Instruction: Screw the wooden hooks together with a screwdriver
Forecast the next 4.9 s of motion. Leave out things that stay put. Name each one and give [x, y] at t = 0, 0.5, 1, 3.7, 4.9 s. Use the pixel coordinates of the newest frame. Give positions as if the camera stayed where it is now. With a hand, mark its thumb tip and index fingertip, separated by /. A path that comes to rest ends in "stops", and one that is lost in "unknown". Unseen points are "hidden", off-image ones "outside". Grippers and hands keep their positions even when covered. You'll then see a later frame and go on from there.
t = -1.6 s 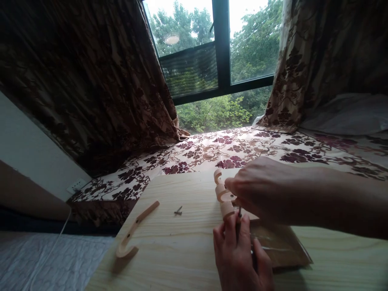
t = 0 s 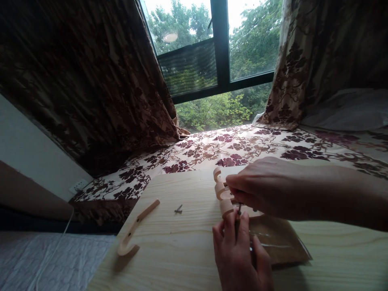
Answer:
right hand: [243, 195]/[252, 204] [245, 196]/[251, 204] [246, 197]/[250, 205] [240, 196]/[242, 200] [246, 196]/[247, 201]

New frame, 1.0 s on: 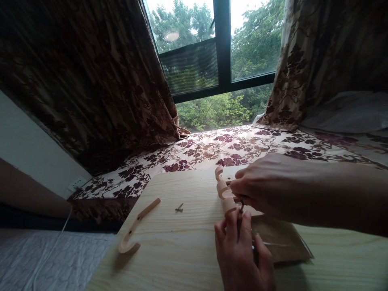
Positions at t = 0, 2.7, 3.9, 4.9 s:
small dark-handled screwdriver: [242, 200] [239, 194] [240, 195] [245, 190]
right hand: [249, 195]/[254, 203] [242, 195]/[245, 198] [249, 194]/[251, 199] [247, 191]/[251, 193]

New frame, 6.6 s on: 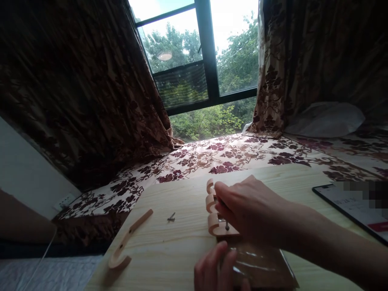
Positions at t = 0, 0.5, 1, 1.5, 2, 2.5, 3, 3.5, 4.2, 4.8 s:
right hand: [221, 202]/[226, 205] [218, 199]/[222, 199] [224, 212]/[227, 215] [230, 213]/[230, 216] [232, 212]/[236, 215] [228, 208]/[239, 212] [225, 206]/[234, 207] [219, 200]/[230, 202] [226, 207]/[233, 211] [227, 206]/[234, 208]

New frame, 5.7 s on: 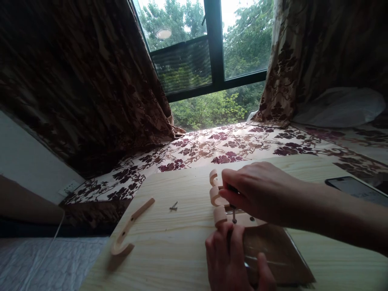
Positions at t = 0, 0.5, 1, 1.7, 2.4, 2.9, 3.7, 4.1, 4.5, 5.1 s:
right hand: [225, 192]/[240, 196] [233, 193]/[244, 199] [229, 196]/[243, 201] [227, 191]/[242, 197] [226, 190]/[239, 192] [226, 192]/[239, 195] [227, 197]/[241, 197] [231, 196]/[246, 201] [237, 199]/[249, 205] [232, 196]/[243, 198]

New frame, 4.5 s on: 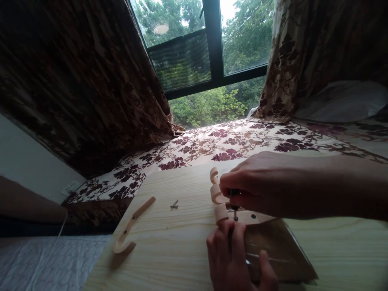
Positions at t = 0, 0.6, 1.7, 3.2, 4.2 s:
right hand: [238, 197]/[250, 203] [233, 194]/[243, 196] [228, 185]/[243, 190] [236, 200]/[250, 204] [223, 185]/[234, 189]

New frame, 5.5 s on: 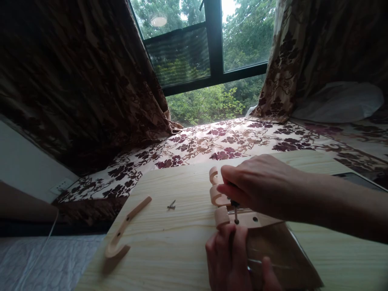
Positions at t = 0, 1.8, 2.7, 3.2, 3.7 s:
right hand: [223, 186]/[240, 191] [231, 194]/[242, 195] [241, 198]/[251, 203] [241, 199]/[254, 206] [235, 194]/[245, 198]

